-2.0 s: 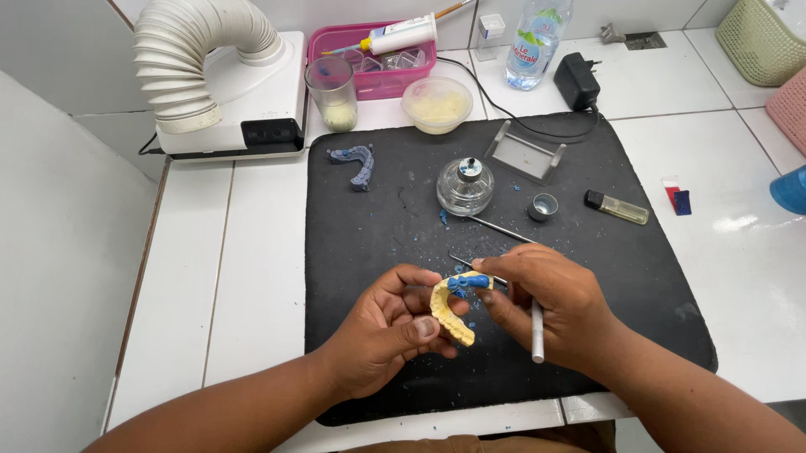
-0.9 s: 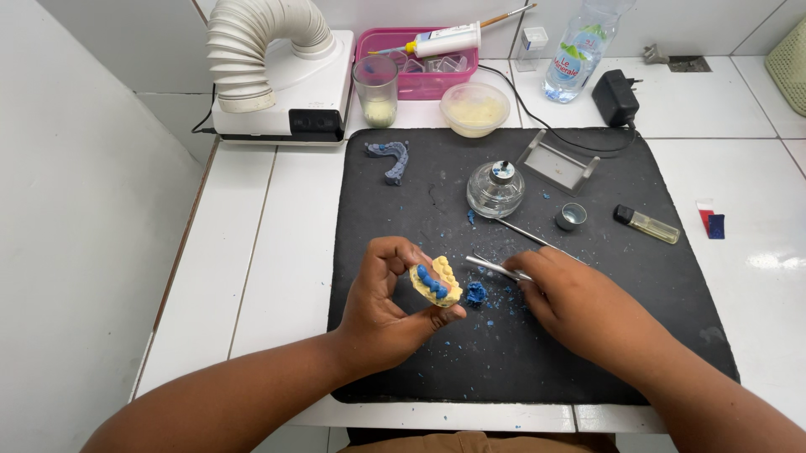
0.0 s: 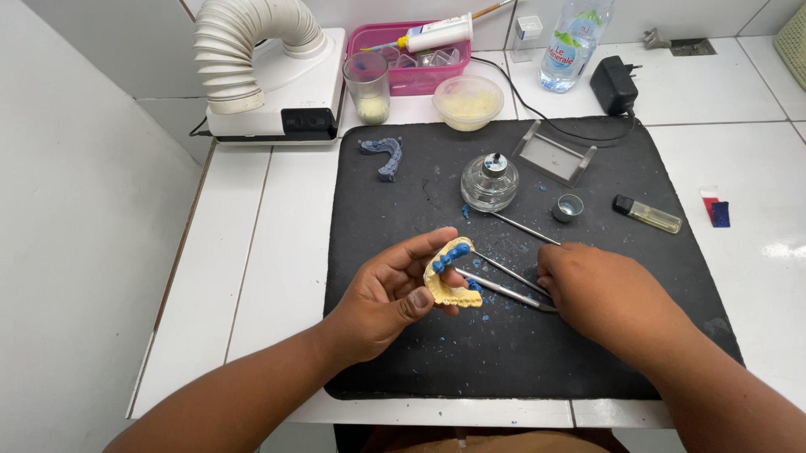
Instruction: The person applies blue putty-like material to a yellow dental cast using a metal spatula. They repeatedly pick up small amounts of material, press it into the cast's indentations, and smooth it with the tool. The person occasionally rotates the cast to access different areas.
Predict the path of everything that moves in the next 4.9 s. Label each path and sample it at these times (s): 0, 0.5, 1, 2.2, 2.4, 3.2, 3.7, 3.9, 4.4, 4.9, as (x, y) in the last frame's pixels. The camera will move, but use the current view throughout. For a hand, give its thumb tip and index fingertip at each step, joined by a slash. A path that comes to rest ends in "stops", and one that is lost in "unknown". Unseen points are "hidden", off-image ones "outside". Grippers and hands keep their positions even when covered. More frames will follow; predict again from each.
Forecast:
thin metal dental probe: (514, 276) (516, 282) (640, 232) (551, 280) stops
metal wax spatula: (531, 230) (531, 230) (531, 230) (543, 233) (545, 244) (569, 259) stops
small silver burner cap: (568, 208) (568, 208) (568, 208) (568, 208) (568, 208) (568, 208) (584, 196) (554, 163) (526, 136) (499, 161)
left hand: (428, 293)/(453, 235) (433, 304)/(449, 234) (459, 319)/(447, 253) (451, 306)/(445, 239) (454, 313)/(451, 246) (448, 297)/(443, 235) (449, 292)/(443, 234) (450, 294)/(442, 233) stops
right hand: (544, 281)/(552, 284) (554, 312)/(562, 310) (585, 256)/(590, 247) (556, 245)/(567, 242) (567, 260)/(577, 262) (578, 242)/(592, 227) (568, 207)/(582, 187) (543, 184)/(553, 135) (525, 152)/(515, 123) (497, 174)/(494, 146)

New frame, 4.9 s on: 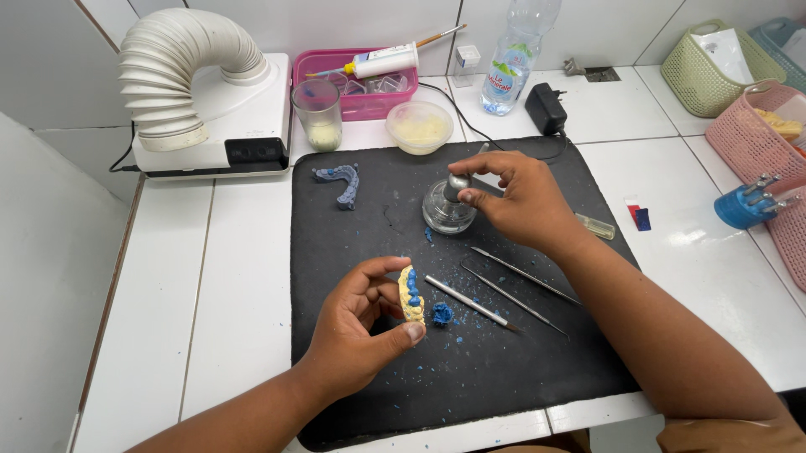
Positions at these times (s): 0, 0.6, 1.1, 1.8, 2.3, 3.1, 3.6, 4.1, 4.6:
yellow dental cast with blue wax: (412, 296) (413, 295) (414, 298) (405, 286) (411, 307) (407, 314) (409, 321) (413, 335) (414, 342)
metal wax spatula: (526, 276) (526, 276) (526, 276) (526, 276) (519, 268) (513, 265) (555, 342) (515, 371) (504, 401)
left hand: (421, 329)/(409, 263) (422, 328)/(410, 264) (424, 331)/(413, 268) (415, 319)/(399, 252) (421, 349)/(405, 269) (428, 342)/(395, 280) (428, 342)/(392, 297) (433, 358)/(399, 313) (431, 360)/(402, 327)
right hand: (456, 197)/(451, 170) (457, 200)/(450, 173) (455, 198)/(449, 173) (492, 195)/(479, 160) (523, 270)/(532, 272) (518, 269)/(512, 282) (528, 338)/(499, 339) (481, 370)/(480, 346) (454, 387)/(472, 370)

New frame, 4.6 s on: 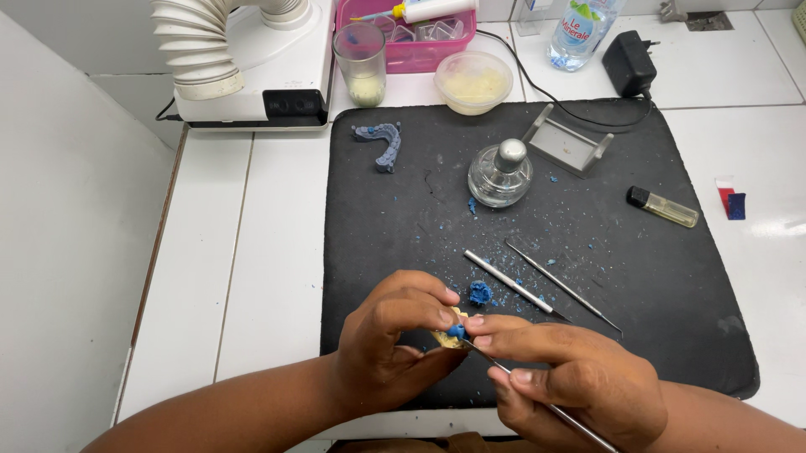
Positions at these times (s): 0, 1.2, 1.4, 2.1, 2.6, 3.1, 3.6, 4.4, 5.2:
yellow dental cast with blue wax: (452, 332) (445, 338) (446, 337) (447, 345) (444, 343) (444, 343) (446, 346) (447, 349) (449, 352)
metal wax spatula: (549, 405) (530, 399) (531, 400) (535, 404) stops
left hand: (469, 351)/(440, 317) (461, 342)/(474, 309) (460, 343)/(473, 305) (467, 356)/(475, 313) (468, 356)/(476, 310) (469, 354)/(475, 310) (467, 354)/(475, 313) (467, 356)/(478, 316) (465, 351)/(482, 316)

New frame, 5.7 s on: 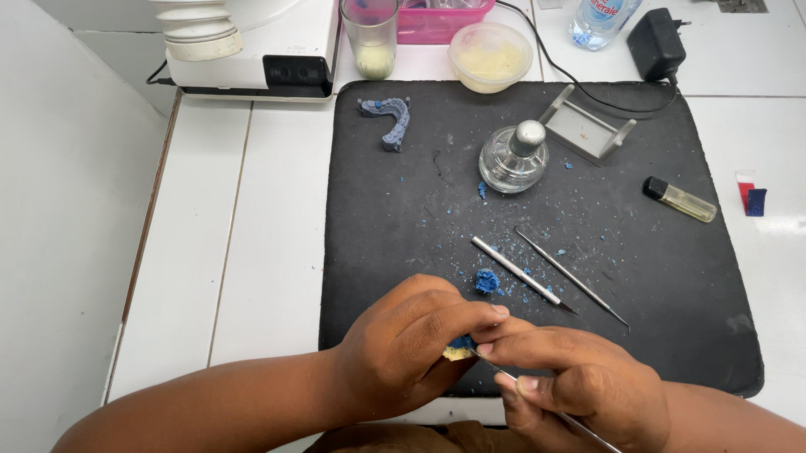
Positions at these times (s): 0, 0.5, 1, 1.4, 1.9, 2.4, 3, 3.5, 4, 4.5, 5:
yellow dental cast with blue wax: (458, 349) (459, 351) (457, 350) (460, 351) (462, 353) (460, 356) (460, 357) (458, 355) (456, 355) (457, 356) (457, 328)
metal wax spatula: (557, 410) (556, 415) (553, 419) (558, 414) (560, 413) (568, 417) (565, 422) (564, 422) (564, 422) (561, 418) (656, 344)
left hand: (473, 348)/(496, 310) (474, 351)/(495, 313) (472, 348)/(495, 313) (473, 351)/(496, 313) (484, 349)/(501, 320) (476, 357)/(497, 316) (478, 357)/(494, 316) (477, 360)/(494, 316) (478, 357)/(491, 316) (474, 357)/(495, 316) (480, 332)/(521, 310)
right hand: (500, 385)/(531, 379) (504, 385)/(530, 376) (499, 387)/(523, 375) (503, 385)/(532, 381) (502, 385)/(537, 384) (508, 394)/(540, 385) (514, 401)/(543, 395) (516, 395)/(537, 379) (510, 397)/(527, 378) (511, 397)/(532, 383) (556, 319)/(576, 320)

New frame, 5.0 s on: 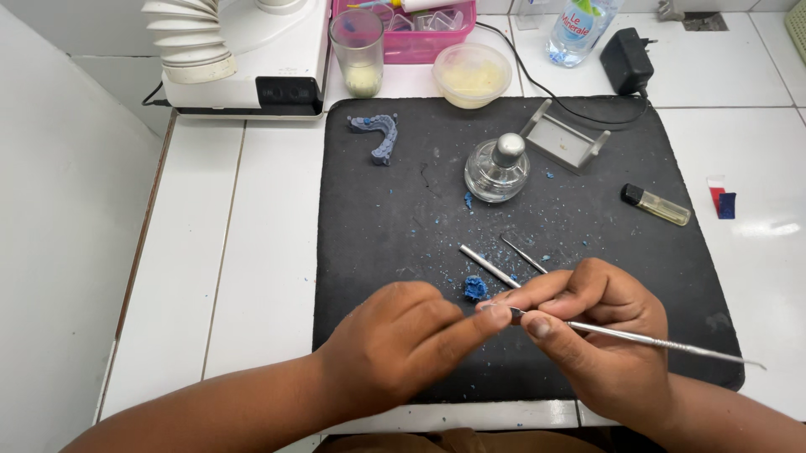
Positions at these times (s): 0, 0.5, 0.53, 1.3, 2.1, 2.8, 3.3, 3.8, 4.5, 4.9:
yellow dental cast with blue wax: (445, 328) (445, 304) (444, 300) (466, 330) (462, 333) (466, 337) (462, 342) stops
metal wax spatula: (630, 337) (647, 322) (646, 328) (572, 393) (559, 389) (584, 387) (559, 411) stops
left hand: (467, 331)/(503, 307) (470, 337)/(457, 239) (470, 339)/(456, 237) (471, 369)/(485, 276) (467, 348)/(485, 295) (461, 378)/(486, 275) (456, 378)/(483, 285) stops
right hand: (538, 318)/(557, 318) (564, 298)/(581, 294) (558, 306)/(577, 300) (504, 371)/(543, 366) (496, 373)/(528, 365) (542, 396)/(546, 365) (515, 394)/(526, 384) (507, 391)/(515, 382) (520, 396)/(517, 384) (516, 400)/(508, 387)

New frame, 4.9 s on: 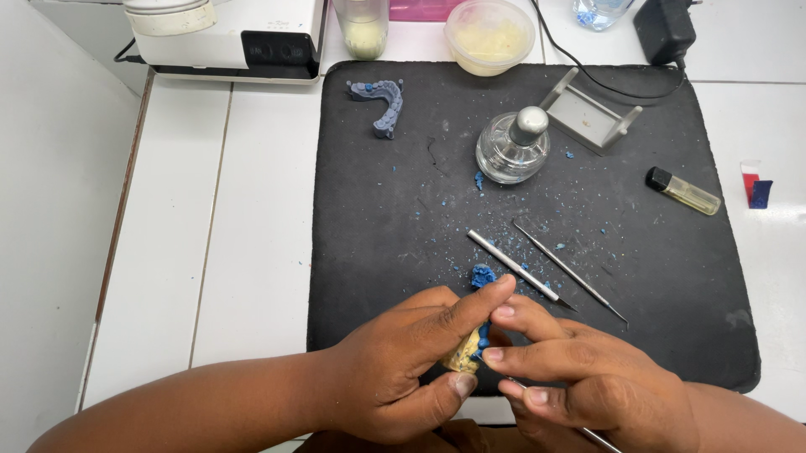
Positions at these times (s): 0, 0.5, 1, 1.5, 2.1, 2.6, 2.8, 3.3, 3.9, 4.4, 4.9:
right hand: (522, 403)/(517, 393) (517, 402)/(511, 387) (515, 402)/(524, 388) (516, 400)/(522, 390) (514, 391)/(533, 382) (517, 389)/(548, 373) (519, 393)/(548, 384) (515, 393)/(549, 387) (512, 392)/(549, 389) (510, 397)/(547, 393) (521, 401)/(560, 398)

